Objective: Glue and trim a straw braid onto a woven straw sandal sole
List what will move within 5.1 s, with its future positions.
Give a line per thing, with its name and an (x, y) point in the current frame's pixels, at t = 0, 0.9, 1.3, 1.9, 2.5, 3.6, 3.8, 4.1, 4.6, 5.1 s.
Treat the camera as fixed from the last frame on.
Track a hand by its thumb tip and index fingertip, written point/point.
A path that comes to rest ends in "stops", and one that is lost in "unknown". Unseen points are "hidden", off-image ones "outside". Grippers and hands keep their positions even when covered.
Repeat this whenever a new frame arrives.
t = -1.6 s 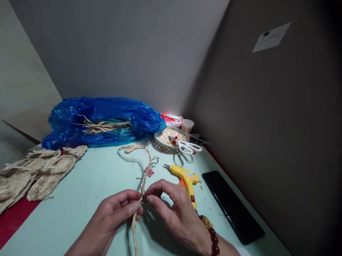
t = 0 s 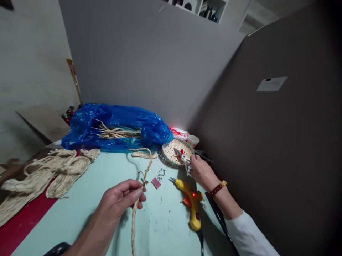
white-handled scissors: (185, 160) (169, 200) (167, 201) (167, 205) (166, 209) (164, 211) (164, 212) (163, 211) (151, 225) (166, 207)
straw braid: (142, 191) (141, 189) (143, 198) (142, 200) (145, 194) (148, 198) (148, 199) (145, 200) (127, 218) (131, 215)
left hand: (145, 187)/(144, 188) (145, 189)/(143, 184) (149, 194)/(147, 194) (148, 195)/(148, 199) (150, 192)/(149, 188) (156, 200)/(153, 192) (155, 200)/(151, 192) (149, 199)/(148, 191) (135, 213)/(135, 210) (133, 217)/(136, 215)
right hand: (187, 167)/(189, 162) (172, 213)/(168, 192) (182, 216)/(168, 194) (182, 218)/(168, 200) (164, 219)/(162, 206) (168, 216)/(162, 206) (165, 219)/(161, 215) (164, 220)/(162, 216) (167, 235)/(156, 235) (162, 225)/(161, 212)

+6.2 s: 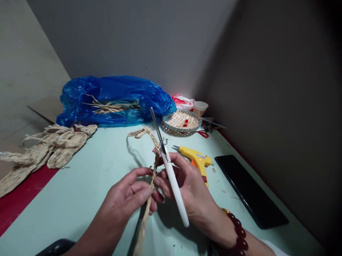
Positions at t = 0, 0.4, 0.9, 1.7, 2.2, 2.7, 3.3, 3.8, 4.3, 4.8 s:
white-handled scissors: (167, 163) (167, 162) (166, 163) (172, 159) (161, 168) (166, 169) (160, 177) (158, 178) (180, 156) (170, 156)
straw braid: (152, 186) (150, 183) (148, 184) (143, 181) (110, 158) (98, 156) (124, 171) (126, 174) (124, 170) (129, 173)
left hand: (156, 183)/(156, 175) (152, 184)/(148, 180) (150, 183)/(151, 183) (147, 181)/(146, 183) (114, 158)/(116, 156) (98, 155)/(100, 157) (129, 170)/(131, 170) (129, 173)/(132, 171) (126, 168)/(127, 168) (127, 170)/(133, 169)
right hand: (148, 182)/(159, 166) (151, 182)/(159, 159) (148, 185)/(161, 161) (155, 172)/(168, 155) (174, 177)/(161, 160) (180, 176)/(165, 159) (183, 177)/(157, 162) (174, 177)/(157, 163) (175, 165)/(170, 154) (159, 169)/(162, 165)

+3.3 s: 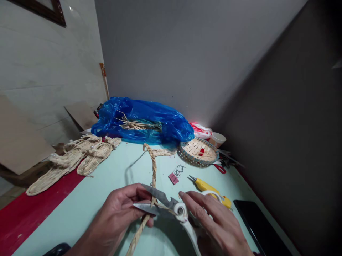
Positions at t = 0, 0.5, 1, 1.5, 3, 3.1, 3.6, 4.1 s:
white-handled scissors: (181, 213) (180, 214) (204, 195) (192, 191) (177, 209) (176, 209) (198, 195) (179, 206)
left hand: (158, 200)/(160, 200) (157, 204)/(158, 201) (156, 197)/(154, 196) (154, 199)/(157, 197) (157, 202)/(153, 203) (157, 200)/(154, 204) (155, 200)/(156, 196) (157, 202)/(154, 195)
right hand: (204, 220)/(182, 197) (195, 216)/(182, 197) (197, 204)/(194, 190) (182, 205)/(182, 198) (201, 224)/(179, 203) (201, 227)/(178, 205) (192, 202)/(189, 193) (207, 230)/(184, 198)

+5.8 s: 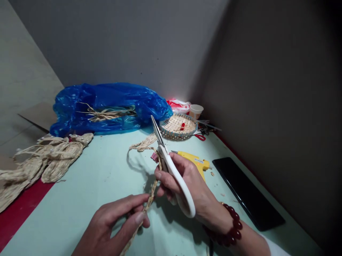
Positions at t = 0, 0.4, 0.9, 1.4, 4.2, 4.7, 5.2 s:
white-handled scissors: (167, 159) (168, 161) (172, 158) (176, 157) (185, 160) (158, 205) (188, 149)
straw braid: (151, 196) (151, 199) (155, 196) (156, 194) (172, 207) (144, 204) (134, 182)
woven straw sandal sole: (146, 143) (146, 143) (146, 143) (146, 143) (146, 143) (146, 143) (152, 147)
left hand: (148, 209)/(151, 201) (156, 202)/(155, 197) (159, 200)/(157, 194) (163, 208)/(152, 197) unknown
right hand: (150, 176)/(157, 164) (149, 180)/(159, 161) (154, 173)/(164, 159) (156, 170)/(167, 155) (167, 184)/(176, 170) outside/(147, 210) unknown

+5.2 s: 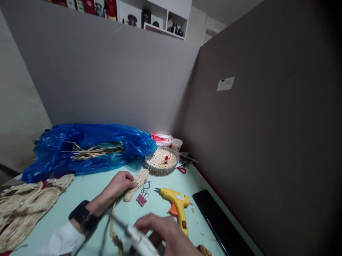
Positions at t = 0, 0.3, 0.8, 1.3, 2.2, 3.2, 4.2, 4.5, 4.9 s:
white-handled scissors: (167, 190) (175, 173) (165, 163) (172, 165) stops
straw braid: (114, 233) (113, 233) (76, 225) (91, 228) (139, 221) (156, 191) (160, 192) (161, 194) (170, 196)
woven straw sandal sole: (137, 184) (128, 175) (70, 152) hidden hidden (145, 166) (150, 149) (150, 150) (152, 156)
left hand: (138, 178)/(137, 174) (133, 169)/(135, 166) (119, 155)/(117, 148) (118, 152)/(118, 148) (122, 156)/(125, 148) (142, 166)/(145, 162) (153, 179)/(151, 185) (153, 176)/(155, 180) (157, 185)/(153, 193)

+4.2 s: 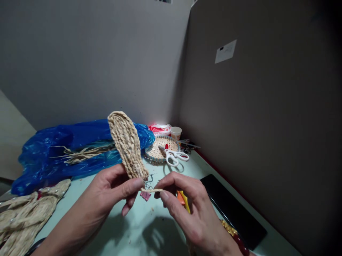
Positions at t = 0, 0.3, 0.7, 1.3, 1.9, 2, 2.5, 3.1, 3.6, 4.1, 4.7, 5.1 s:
straw braid: (160, 191) (162, 192) (173, 193) (191, 225) (185, 200) (189, 222) (188, 211) (176, 207) (177, 205) (177, 207) (177, 199) (174, 201)
woven straw sandal sole: (127, 146) (123, 146) (121, 153) (106, 176) (99, 193) (105, 196) (118, 191) (131, 223) (125, 215) (131, 212) (125, 213) (118, 209)
left hand: (150, 178)/(149, 185) (150, 174)/(153, 178) (156, 184)/(153, 194) (150, 176)/(155, 177) (148, 208)/(159, 194) (147, 209)/(156, 188) (123, 171)/(134, 167) (156, 190)/(158, 196) (142, 187)/(144, 192) (148, 187)/(152, 183) (148, 186)/(148, 190) (144, 184)/(144, 187)
right hand: (161, 192)/(158, 201) (153, 192)/(149, 202) (155, 188)/(154, 193) (163, 185)/(169, 182) (154, 190)/(154, 192) (158, 186)/(157, 188) (165, 176)/(163, 178) (163, 178)/(158, 180) (166, 175)/(164, 173) (165, 180)/(164, 185) (172, 172)/(173, 176) (172, 170)/(172, 174)

